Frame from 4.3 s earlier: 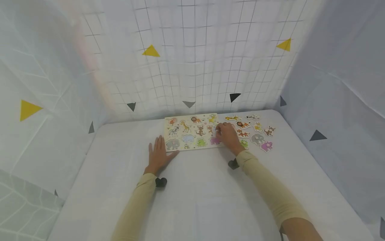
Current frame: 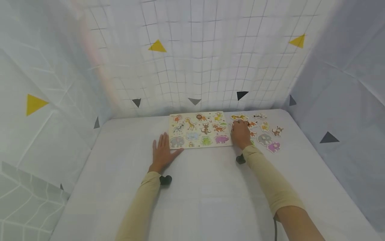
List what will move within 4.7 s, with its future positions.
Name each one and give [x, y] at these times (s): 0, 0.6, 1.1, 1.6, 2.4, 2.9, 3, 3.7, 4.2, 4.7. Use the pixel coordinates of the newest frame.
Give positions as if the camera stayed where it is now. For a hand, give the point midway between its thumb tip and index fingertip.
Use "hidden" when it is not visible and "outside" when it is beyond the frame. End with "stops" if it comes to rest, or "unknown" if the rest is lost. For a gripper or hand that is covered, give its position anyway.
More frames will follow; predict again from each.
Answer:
orange bird puzzle piece: hidden [236, 126] [236, 126] [228, 122] [213, 120] [205, 120] [204, 120] [198, 119] [191, 117] [185, 116]
right hand: [238, 126] [241, 127] [241, 125] [232, 122] [216, 121] [209, 121] [207, 120] [201, 119] [194, 117] [188, 117]

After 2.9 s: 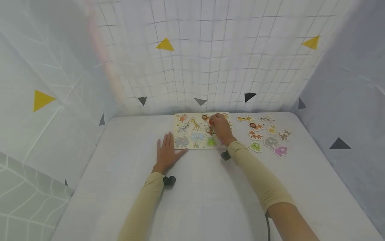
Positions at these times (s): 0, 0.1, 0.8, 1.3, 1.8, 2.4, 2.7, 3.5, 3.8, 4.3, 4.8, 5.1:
orange bird puzzle piece: [212, 121] [210, 121] [204, 120] [198, 118] [191, 117] [186, 116] [184, 117] [182, 118] stops
right hand: [215, 122] [213, 122] [207, 121] [200, 118] [194, 117] [189, 116] [187, 117] stops

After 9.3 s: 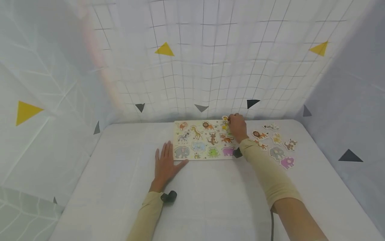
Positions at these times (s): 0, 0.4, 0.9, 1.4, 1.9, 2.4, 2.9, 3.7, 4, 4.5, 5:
yellow giraffe puzzle piece: [230, 120] [215, 122] [204, 127] [198, 131] stops
right hand: [233, 120] [218, 123] [206, 127] [200, 131] [199, 130] [199, 130] [199, 130] [214, 128] [223, 128] [244, 128] [257, 132]

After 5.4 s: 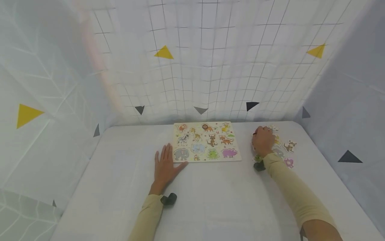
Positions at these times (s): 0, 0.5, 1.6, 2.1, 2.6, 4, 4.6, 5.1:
brown-maned lion puzzle piece: [257, 136] [257, 136] [249, 129] [237, 128] [226, 128] [208, 126] stops
right hand: [261, 134] [263, 133] [254, 129] [242, 129] [229, 128] [212, 125] stops

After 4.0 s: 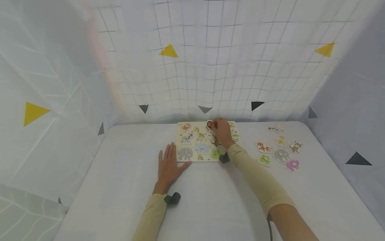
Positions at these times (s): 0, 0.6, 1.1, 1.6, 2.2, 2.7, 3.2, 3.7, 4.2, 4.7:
right hand: [216, 125] [215, 125] [216, 125] [215, 126] [216, 126] [223, 128] [238, 130] [251, 134] [260, 142] [263, 142]

